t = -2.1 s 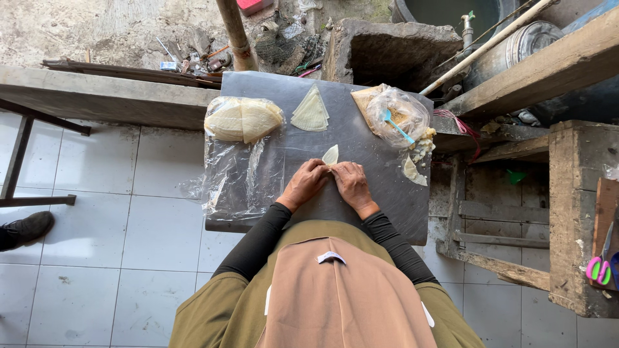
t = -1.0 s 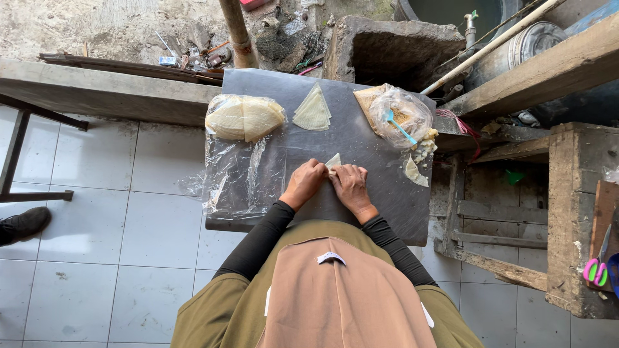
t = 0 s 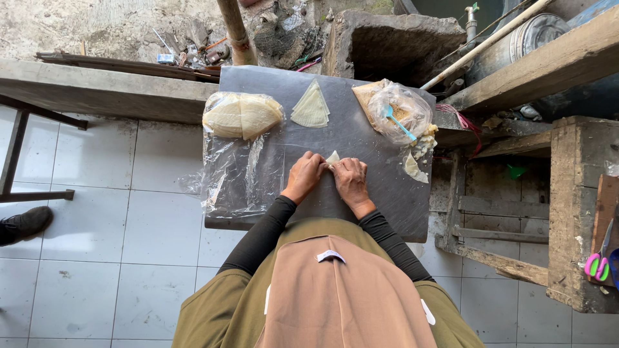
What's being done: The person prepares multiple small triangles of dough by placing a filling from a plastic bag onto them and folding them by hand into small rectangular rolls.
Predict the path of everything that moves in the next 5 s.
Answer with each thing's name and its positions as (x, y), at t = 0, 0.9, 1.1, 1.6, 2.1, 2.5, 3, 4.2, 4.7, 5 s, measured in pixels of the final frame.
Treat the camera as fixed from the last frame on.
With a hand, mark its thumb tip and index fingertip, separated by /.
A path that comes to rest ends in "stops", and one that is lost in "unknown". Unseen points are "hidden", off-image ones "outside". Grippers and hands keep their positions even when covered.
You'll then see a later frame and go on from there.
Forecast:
triangular dough wrapper: (331, 161) (328, 158) (329, 151) (329, 145) (367, 174) (434, 250) hidden hidden hidden hidden
triangular dough wrapper: (310, 107) (310, 107) (310, 107) (310, 107) (310, 107) (310, 107) (310, 108) (326, 162) stops
left hand: (325, 165)/(322, 164) (321, 160)/(320, 154) (319, 159)/(319, 152) (318, 159)/(318, 151) (301, 124)/(292, 113) (302, 122)/(293, 115) (301, 121)/(298, 120) (310, 163)/(308, 160) stops
right hand: (331, 167)/(332, 165) (330, 170)/(335, 153) (323, 162)/(335, 138) (330, 154)/(334, 140) (371, 182)/(375, 172) (437, 248)/(439, 248) (444, 246)/(447, 245) (414, 134)/(416, 130) (410, 135)/(408, 134) (419, 136)/(418, 134)

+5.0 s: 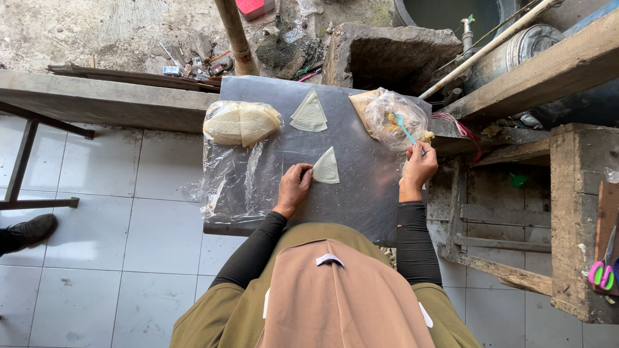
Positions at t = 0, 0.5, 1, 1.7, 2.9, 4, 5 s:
blue plastic spoon: (406, 131) (398, 151) (338, 172) (358, 166) (391, 130) stops
left hand: (311, 170)/(310, 166) (311, 171)/(309, 168) (310, 171)/(308, 168) (311, 171)/(309, 168) (316, 172)/(317, 166) (320, 172)/(319, 169) (322, 176)/(321, 173)
right hand: (418, 144)/(417, 142) (411, 166)/(410, 163) (355, 182)/(356, 178) (377, 174)/(376, 172) (338, 179)/(335, 173) (326, 184)/(324, 173) (330, 175)/(330, 171)

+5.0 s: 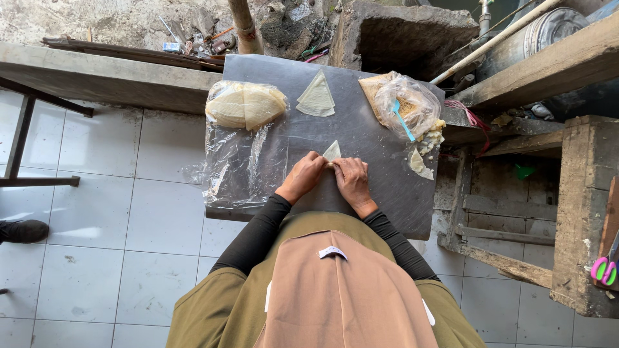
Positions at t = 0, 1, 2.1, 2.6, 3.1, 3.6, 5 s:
triangular dough wrapper: (332, 156) (331, 154) (331, 153) (330, 152) (329, 139) (329, 138) hidden
triangular dough wrapper: (316, 98) (316, 98) (316, 98) (316, 98) (316, 98) (316, 98) (370, 103)
left hand: (326, 166)/(325, 163) (326, 162)/(323, 160) (326, 157)/(321, 155) (325, 151)/(321, 151) (319, 146)/(317, 143) (319, 146)/(317, 142) (352, 110)/(351, 112)
right hand: (335, 166)/(335, 161) (329, 166)/(331, 165) (330, 162)/(332, 159) (336, 164)/(335, 152) (322, 148)/(337, 122) (333, 143)/(337, 137) (481, 237)/(488, 236)

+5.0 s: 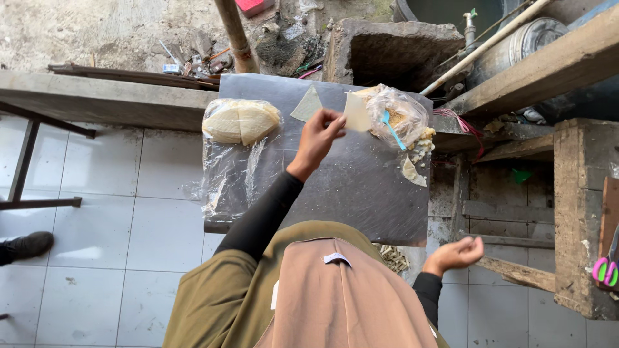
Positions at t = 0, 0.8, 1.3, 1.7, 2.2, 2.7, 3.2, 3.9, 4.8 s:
triangular dough wrapper: (357, 113) (321, 170) stops
blue plastic spoon: (392, 130) (392, 125) (391, 128) (395, 127) (394, 131) (403, 148) (343, 177) (341, 174) (396, 130)
left hand: (340, 121)/(339, 123) (307, 174)/(306, 172) stops
right hand: (475, 237)/(482, 236) (400, 138)/(403, 133) (400, 143)/(400, 140) (404, 141)/(405, 138) (403, 147)/(403, 144) (412, 169)/(412, 165) (362, 189)/(360, 185) (361, 186)/(358, 179) (410, 148)/(421, 140)

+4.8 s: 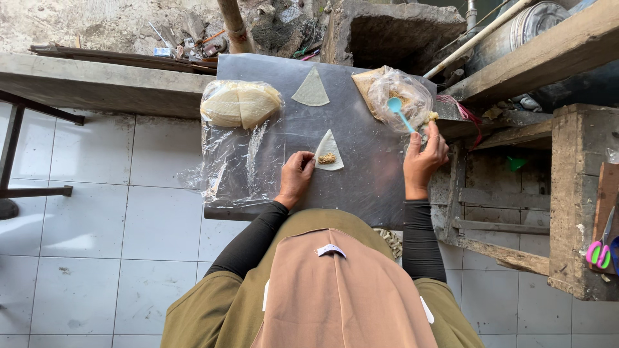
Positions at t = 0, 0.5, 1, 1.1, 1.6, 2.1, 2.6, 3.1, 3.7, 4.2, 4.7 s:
blue plastic spoon: (402, 116) (391, 110) stops
right hand: (416, 135)/(428, 127) (343, 171)/(340, 163) (338, 162)/(333, 157) (336, 161)/(332, 156) (330, 164)/(331, 156) (330, 171)/(328, 160) (330, 166)/(328, 157) (330, 155)/(329, 150) (325, 160)/(325, 154) stops

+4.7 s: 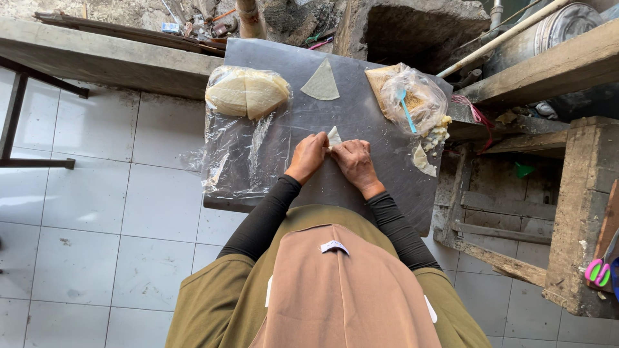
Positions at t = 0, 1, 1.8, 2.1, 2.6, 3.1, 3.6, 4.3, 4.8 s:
triangular dough wrapper: (334, 139) (331, 137) (331, 137) (331, 137) (333, 137) (330, 137) (334, 125) (339, 126) (459, 238)
left hand: (326, 148)/(325, 144) (325, 143)/(321, 141) (324, 143)/(323, 140) (325, 142)/(324, 140) (325, 143)/(324, 140) (320, 134)/(320, 129) (318, 135)/(319, 130) (319, 135)/(319, 130) (314, 91)/(302, 77)
right hand: (332, 155)/(334, 150) (331, 148)/(330, 142) (329, 145)/(331, 137) (329, 145)/(329, 140) (330, 145)/(332, 138) (333, 144)/(334, 136) (325, 135)/(342, 109) (344, 130)/(346, 125) (456, 239)/(460, 240)

